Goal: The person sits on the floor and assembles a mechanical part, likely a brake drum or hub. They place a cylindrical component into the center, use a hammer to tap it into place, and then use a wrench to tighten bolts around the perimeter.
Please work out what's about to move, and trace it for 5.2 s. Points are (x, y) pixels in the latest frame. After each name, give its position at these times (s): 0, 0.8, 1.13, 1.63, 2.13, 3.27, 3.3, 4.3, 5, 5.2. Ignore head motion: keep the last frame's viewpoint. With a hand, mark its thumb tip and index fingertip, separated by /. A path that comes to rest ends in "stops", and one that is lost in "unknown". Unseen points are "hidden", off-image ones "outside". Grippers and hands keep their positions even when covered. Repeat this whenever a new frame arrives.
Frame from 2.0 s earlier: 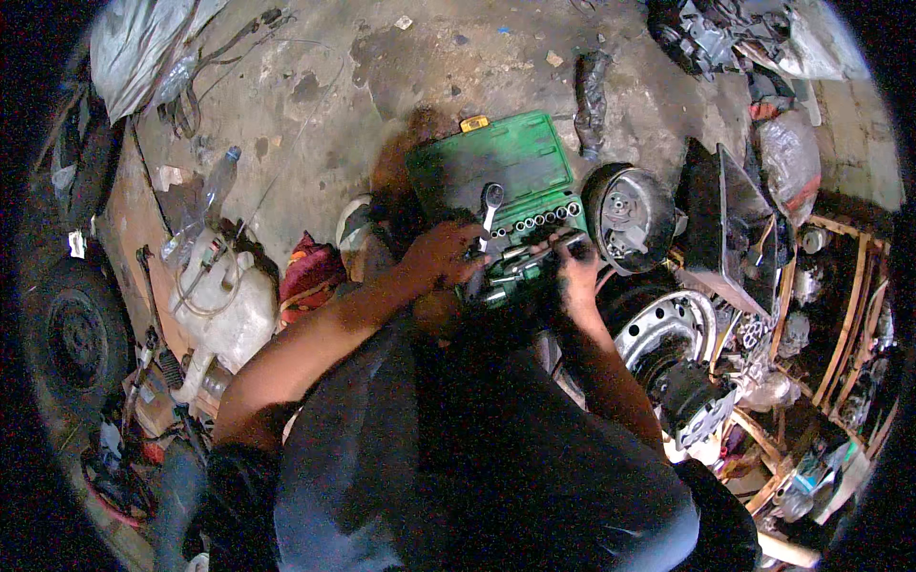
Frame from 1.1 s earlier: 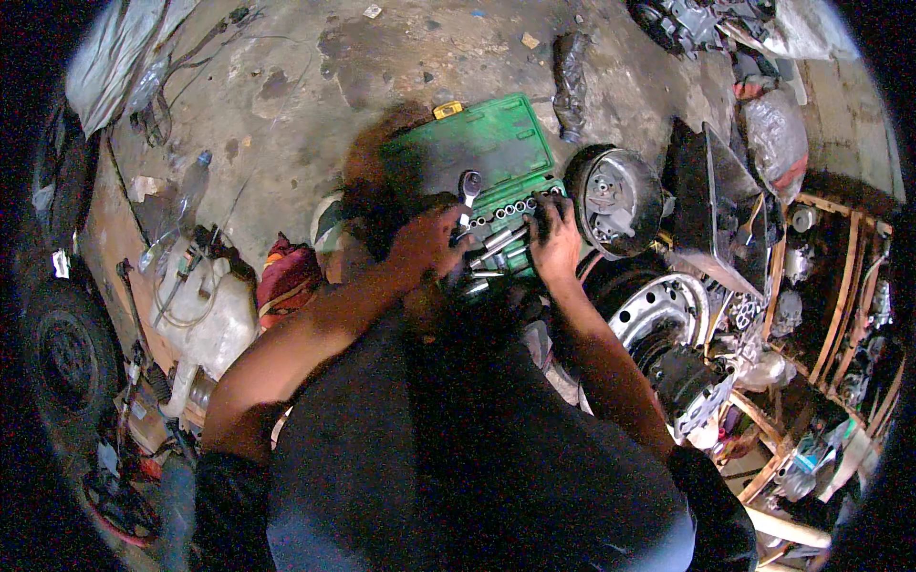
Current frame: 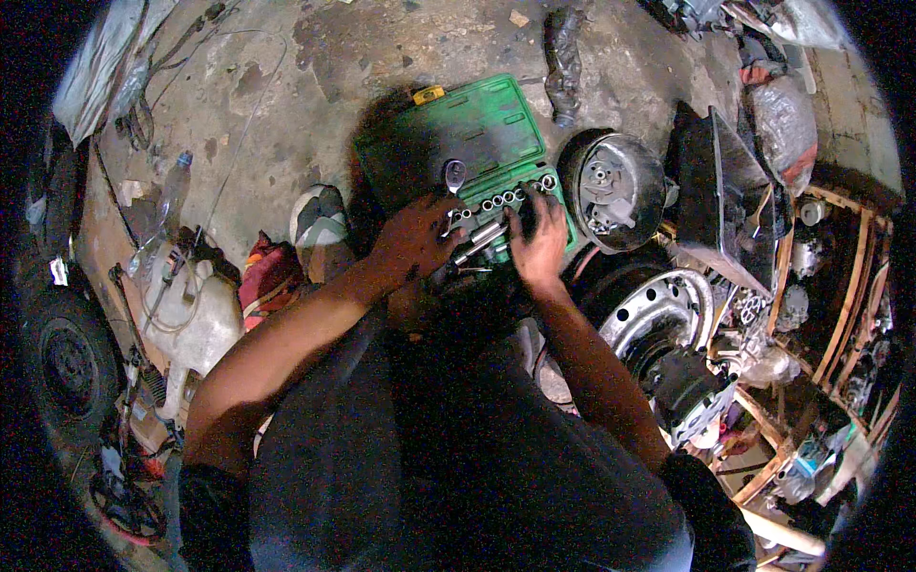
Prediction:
ratchet wrench with black grip: (448, 209) (447, 229) stops
chrome socket: (521, 193) (533, 204) (560, 220) (569, 219) (568, 217) (588, 194) (593, 196) (521, 197) hidden hidden
chrome socket: (508, 197) hidden hidden hidden hidden hidden hidden hidden (528, 201) (603, 228)
left hand: (462, 231)/(460, 206) (487, 229)/(483, 203) (537, 215)/(537, 199) (545, 226)/(551, 201) (542, 221)/(547, 198) (511, 185)/(524, 175) (503, 177)/(517, 170) (474, 194)/(470, 186) (468, 194)/(464, 183) (476, 198)/(469, 180)
right hand: (511, 213)/(528, 189) (536, 217)/(547, 201) (557, 238)/(579, 209) (567, 239)/(592, 207) (565, 239)/(594, 204) (585, 214)/(593, 190) (586, 213)/(598, 190) (527, 213)/(537, 203) (533, 211)/(537, 201) (620, 240)/(595, 222)

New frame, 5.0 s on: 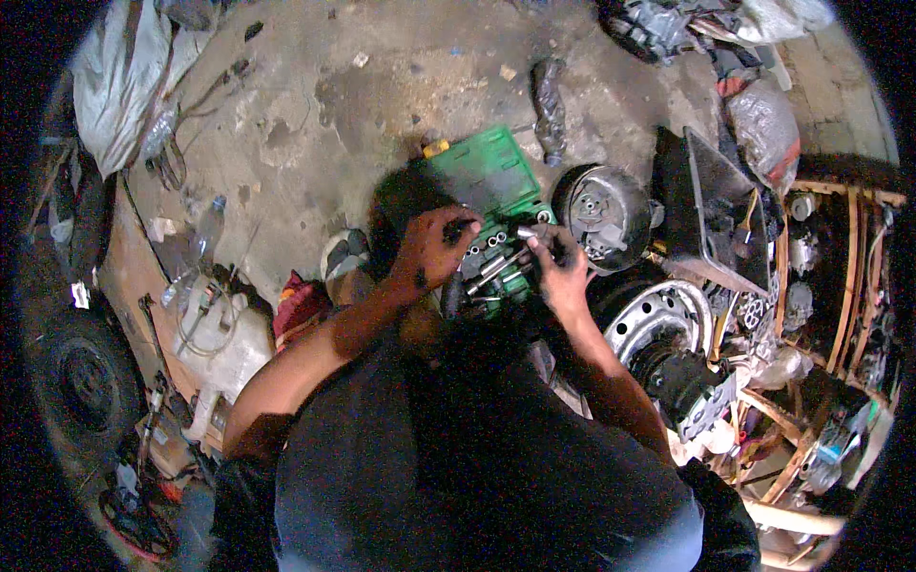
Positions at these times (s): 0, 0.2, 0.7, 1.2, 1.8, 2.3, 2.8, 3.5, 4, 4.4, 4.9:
chrome socket: (527, 233) (580, 241) (726, 426) (710, 393) (706, 393) (704, 392) (704, 389) (707, 390) (707, 388) (732, 390) (520, 251)
left hand: (474, 229)/(471, 220) (478, 228)/(473, 215) (718, 412)/(713, 371) (699, 395)/(699, 378) (711, 385)/(709, 373) (707, 383)/(706, 370) (703, 385)/(703, 373) (696, 385)/(703, 370) (698, 383)/(703, 367) (638, 323)/(637, 312) (492, 249)/(483, 230)
right hand: (531, 241)/(535, 232) (599, 252)/(580, 241) (730, 440)/(737, 425) (708, 406)/(720, 400) (707, 402)/(718, 399) (705, 401)/(713, 401) (699, 396)/(716, 398) (707, 403)/(719, 401) (707, 398)/(721, 397) (734, 394)/(742, 389) (526, 257)/(538, 246)

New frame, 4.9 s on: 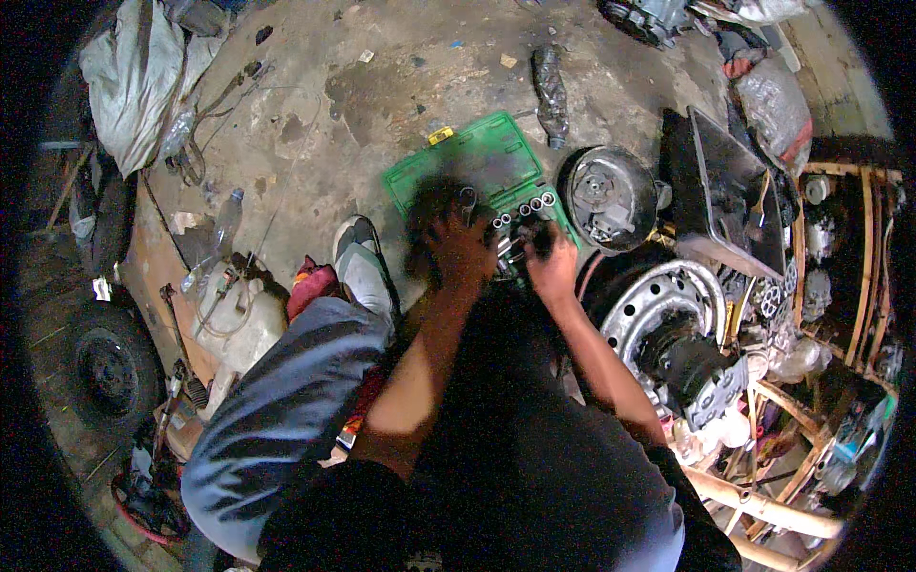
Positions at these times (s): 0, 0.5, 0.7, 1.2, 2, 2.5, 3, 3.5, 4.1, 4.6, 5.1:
chrome socket: (524, 233) (512, 213) stops
chrome socket: (507, 219) (521, 222) (527, 224) (545, 229) hidden hidden hidden (832, 505) (805, 417) (726, 390) (728, 391)
left hand: (496, 232)/(487, 214) (504, 229)/(500, 213) (501, 224)/(500, 210) (502, 205)/(489, 194) outside/(800, 526) unknown
right hand: (529, 239)/(541, 228) (520, 229)/(530, 209) (522, 229)/(539, 211) (546, 233)/(555, 222) unknown

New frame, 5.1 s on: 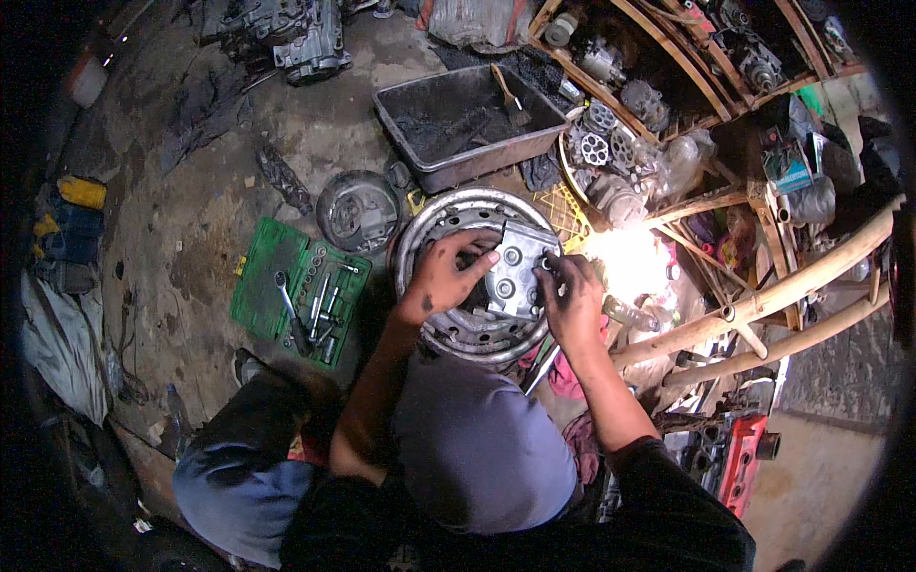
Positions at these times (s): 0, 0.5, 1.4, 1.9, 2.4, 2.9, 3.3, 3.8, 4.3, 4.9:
ratchet wrench with black grip: (292, 312) (292, 312) (301, 303) (298, 307) (150, 315) (144, 388) (144, 359) (162, 345) (131, 335) (127, 339)
steel socket extension bar: (318, 305) (318, 305) (318, 305) (312, 319) (365, 196) (227, 310) (209, 325) (207, 318) (216, 349) (212, 349)
left hand: (496, 257)/(494, 239) (494, 257)/(491, 241) (303, 318)/(289, 312) (314, 317)/(300, 317) (92, 285)/(147, 295) (78, 340)/(136, 363) (81, 301)/(135, 362) (111, 295)/(158, 293) (139, 326)/(114, 275) (134, 340)/(114, 293)
right hand: (544, 269)/(555, 262) (548, 267)/(559, 264) (343, 332)/(337, 325) (335, 305)/(323, 294) (388, 120)/(360, 116) (186, 196)/(124, 208) (162, 312)/(167, 257) (165, 316)/(176, 269) (160, 296)/(169, 284) (164, 283)/(159, 287)

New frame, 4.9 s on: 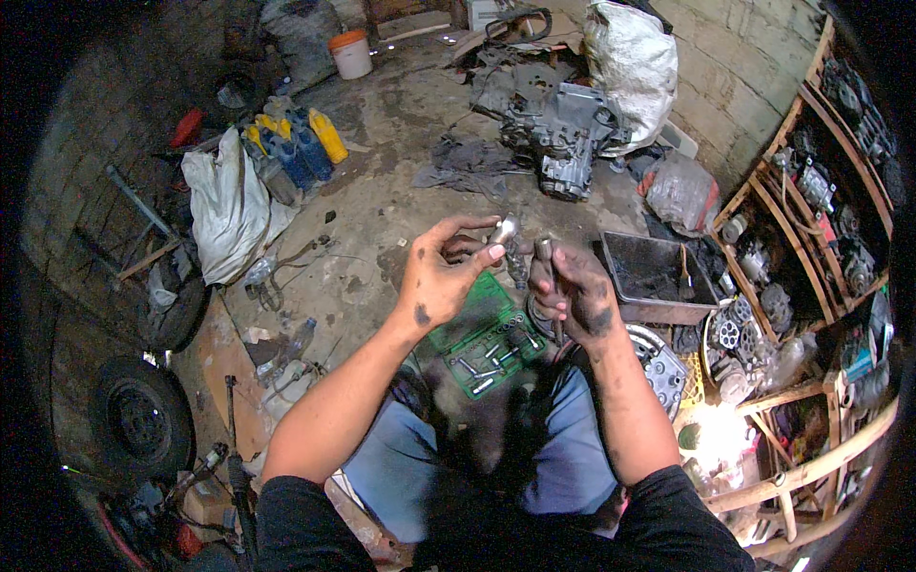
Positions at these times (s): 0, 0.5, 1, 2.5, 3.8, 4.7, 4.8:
ratchet wrench with black grip: (477, 250) (498, 269) (487, 270) (557, 319) (728, 405) (740, 427) (734, 424)
steel socket extension bar: (551, 290) (552, 298) (543, 308) (553, 270) (694, 359) (708, 375) (702, 371)
left hand: (502, 254)/(494, 226) (515, 285)/(515, 251) (504, 279)/(505, 254) (559, 260)/(562, 231) (637, 383)/(644, 358) (667, 386)/(671, 375) (667, 385)/(671, 374)
right hand: (569, 247)/(533, 247) (561, 276)/(526, 277) (541, 267)/(533, 300) (560, 277)/(549, 266) (721, 345)/(723, 345) (739, 354)/(743, 368) (735, 350)/(740, 366)

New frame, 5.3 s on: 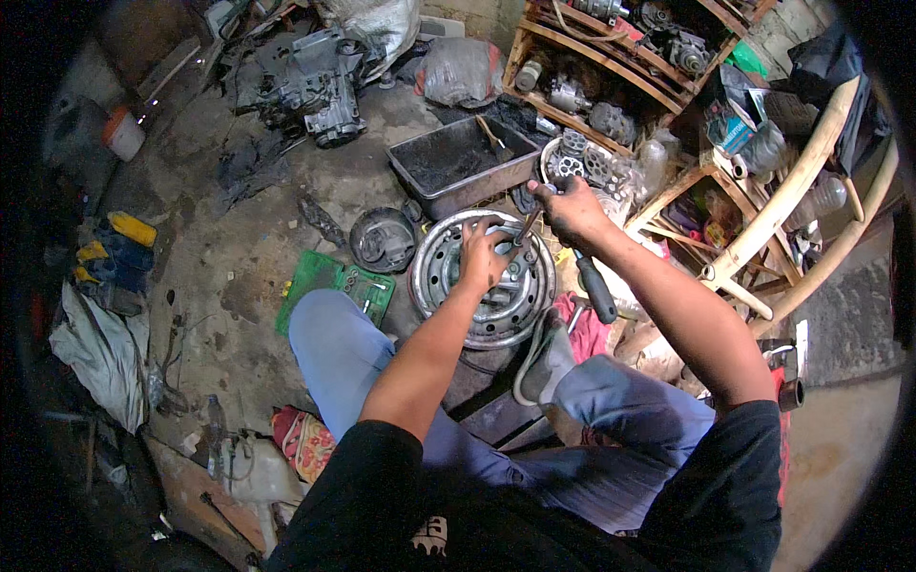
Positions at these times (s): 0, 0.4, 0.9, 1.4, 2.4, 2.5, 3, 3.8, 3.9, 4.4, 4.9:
ratchet wrench with black grip: (581, 255) (541, 262) (559, 273) (563, 259) (566, 250) (567, 246) (565, 244) (571, 235) (571, 233) (580, 241) (591, 237)
left hand: (517, 252)/(511, 239) (511, 253)/(503, 238) (503, 260)/(501, 236) (510, 264)/(511, 233) (520, 247)/(512, 233) (520, 256)/(514, 236) (555, 193)/(545, 213) (504, 194)/(492, 208) (509, 200)/(502, 217) (523, 224)/(524, 231) (518, 226)/(522, 231)
right hand: (531, 186)/(556, 197) (525, 182)/(541, 200) (520, 216)/(536, 207) (526, 223)/(541, 191) (568, 249)/(564, 219) (568, 247)/(564, 208) (571, 253)/(562, 212) (583, 264)/(576, 217) (584, 263)/(577, 218) (602, 274)/(583, 226) (603, 269)/(587, 222)

